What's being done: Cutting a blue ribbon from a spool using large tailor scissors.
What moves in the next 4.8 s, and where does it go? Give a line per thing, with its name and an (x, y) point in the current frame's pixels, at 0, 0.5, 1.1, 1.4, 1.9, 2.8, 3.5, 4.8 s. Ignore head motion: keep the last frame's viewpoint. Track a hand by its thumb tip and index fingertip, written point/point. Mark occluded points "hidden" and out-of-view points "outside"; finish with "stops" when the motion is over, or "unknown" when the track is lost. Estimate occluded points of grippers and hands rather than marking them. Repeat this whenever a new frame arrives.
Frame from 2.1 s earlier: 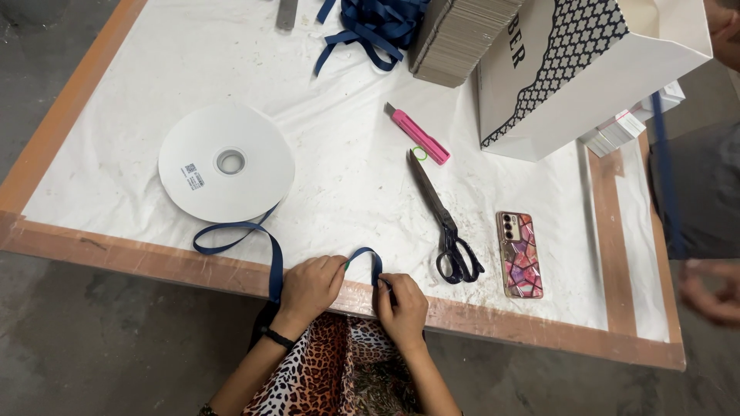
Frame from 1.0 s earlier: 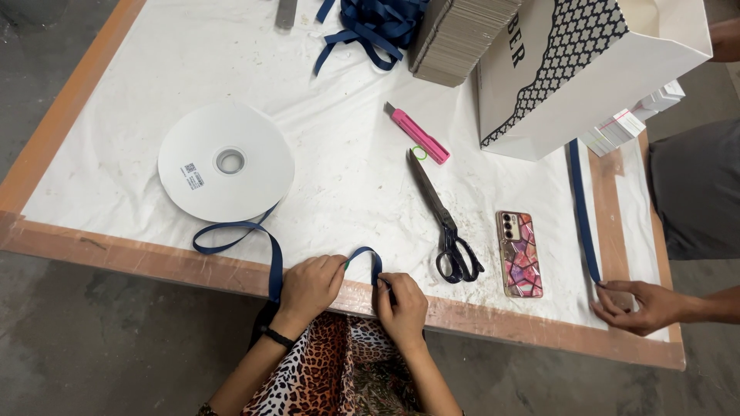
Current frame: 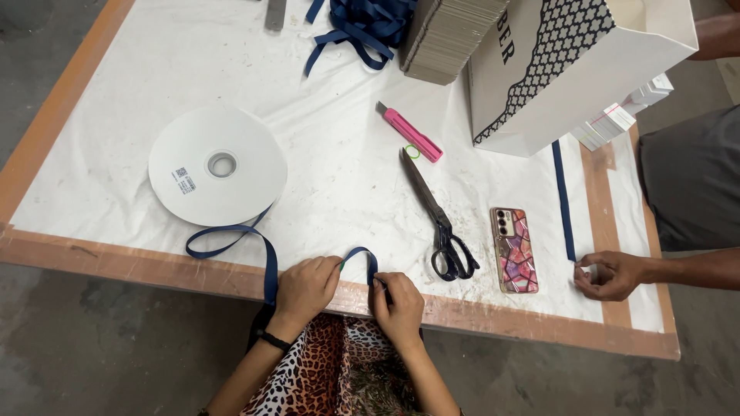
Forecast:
long blue ribbon from spool: (271, 263) (272, 263) (271, 263) (272, 263) (273, 264) (323, 271) (310, 270) (258, 286)
cut blue ribbon strip: (563, 199) (563, 199) (563, 199) (563, 199) (563, 199) (563, 199) (563, 187) (529, 280)
left hand: (338, 267)/(337, 262) (338, 267)/(338, 261) (338, 267)/(338, 261) (339, 267)/(338, 261) (341, 268)/(339, 263) (283, 280)/(278, 259) (270, 272)/(271, 259) (354, 310)/(370, 295)
right hand: (377, 281)/(378, 276) (378, 281)/(379, 276) (378, 281)/(379, 276) (379, 280)/(380, 277) (423, 280)/(420, 277) (567, 261)/(570, 258) (570, 254)/(576, 255) unknown

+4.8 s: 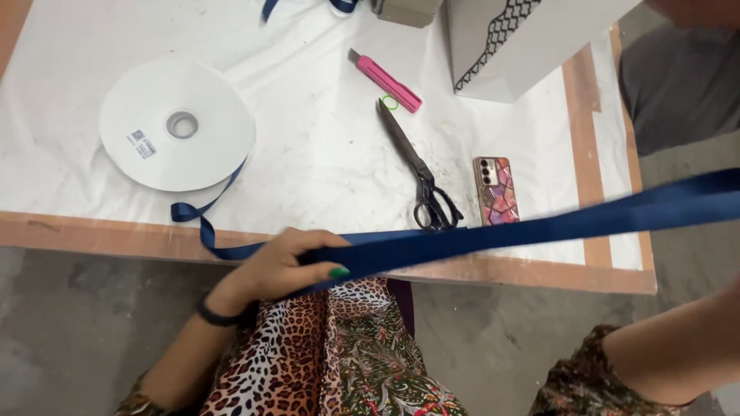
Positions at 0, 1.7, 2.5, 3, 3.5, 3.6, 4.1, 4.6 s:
white ribbon spool: (178, 126) (178, 126) (199, 131) (203, 144) (135, 145) (166, 136) (144, 140) (144, 140)
long blue ribbon from spool: (231, 252) (231, 252) (301, 235) (276, 215) (358, 175) (370, 170) (343, 172) (272, 189)
cut blue ribbon strip: (520, 232) (608, 302) (341, 247) (322, 243) (469, 245) (473, 235) (471, 296) (344, 308)

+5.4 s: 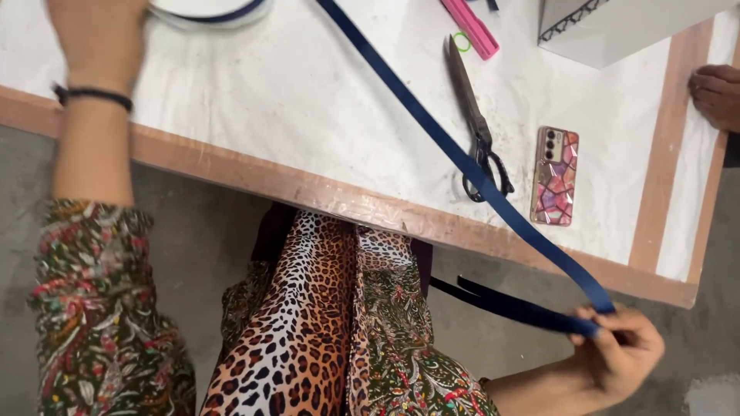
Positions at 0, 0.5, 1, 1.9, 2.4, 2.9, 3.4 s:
long blue ribbon from spool: (451, 150) (428, 139) (322, 122) (270, 144) (279, 140) (299, 146) (301, 141)
cut blue ribbon strip: (515, 310) (496, 289) (456, 266) (414, 220) (411, 260) (456, 230) (460, 227)
left hand: (128, 12)/(143, 6) (464, 222)/(500, 178) (208, 91)/(211, 93) (421, 206)/(420, 207) (418, 191)/(428, 184) (432, 213)/(449, 203) (434, 212)/(433, 184)
right hand: (596, 328)/(594, 321) (547, 322)/(554, 313) (501, 277)/(500, 271) (458, 222)/(457, 211) (457, 264)/(445, 248) (479, 215)/(487, 210) (494, 216)/(546, 188)

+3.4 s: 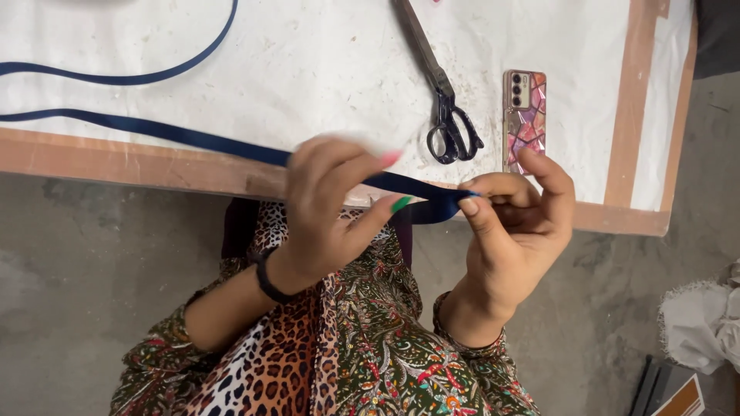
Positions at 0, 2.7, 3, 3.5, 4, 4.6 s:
long blue ribbon from spool: (208, 141) (213, 148) (192, 154) (194, 140) (189, 145) (190, 134)
cut blue ribbon strip: (430, 211) (445, 148) (356, 87) (362, 78) (347, 74) (338, 23)
left hand: (398, 199)/(393, 169) (197, 223)/(201, 210) (170, 214)/(171, 201) (221, 193)/(223, 185) (209, 199)/(212, 200) (226, 154)/(225, 156)
right hand: (468, 196)/(523, 159) outside outside outside outside outside

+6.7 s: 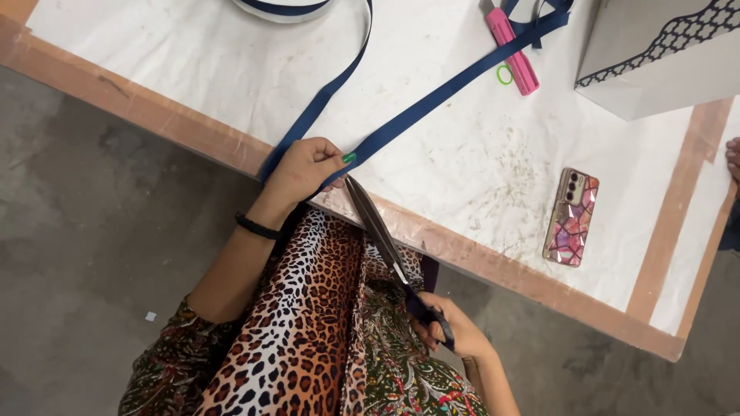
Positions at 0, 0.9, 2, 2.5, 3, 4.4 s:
large black tailor scissors: (397, 266) (403, 260) (400, 254) stops
left hand: (343, 158)/(343, 162) (343, 162)/(341, 167) (343, 162)/(340, 167) (341, 162)/(338, 167) (338, 164)/(339, 164) (341, 178)/(344, 180)
right hand: (438, 328)/(412, 321) (430, 333)/(421, 313) (430, 326)/(422, 307) (424, 314)/(423, 307) (420, 303)/(424, 306) (427, 306)/(426, 305)

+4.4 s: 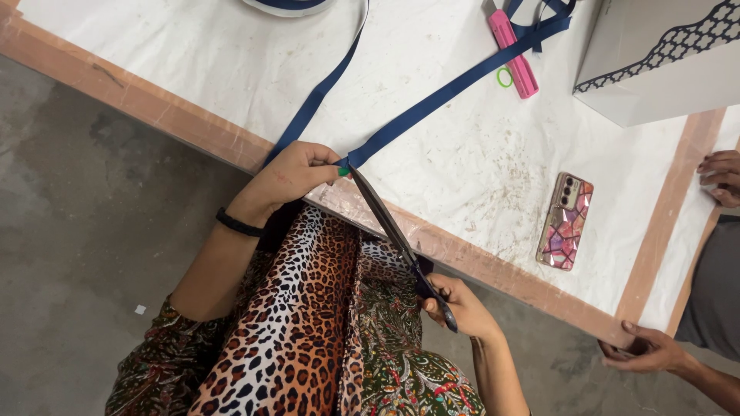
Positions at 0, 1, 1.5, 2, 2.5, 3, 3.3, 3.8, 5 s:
long blue ribbon from spool: (295, 127) (295, 130) (294, 132) (297, 127) (303, 126) (304, 128) (303, 130) (306, 128) (307, 116)
left hand: (343, 173)/(346, 176) (346, 176)/(347, 178) (346, 176)/(350, 178) (346, 176)/(349, 179) (356, 180)/(358, 182) (355, 181)/(357, 184) (356, 180)/(357, 182) (359, 181)/(358, 186) (350, 170)/(355, 169)
right hand: (426, 305)/(424, 304) (428, 311)/(423, 299) (432, 311)/(421, 299) (429, 307)/(421, 298) (432, 308)/(425, 297) (434, 310)/(426, 296) (438, 311)/(427, 297) (441, 309)/(426, 293) (444, 314)/(426, 298)

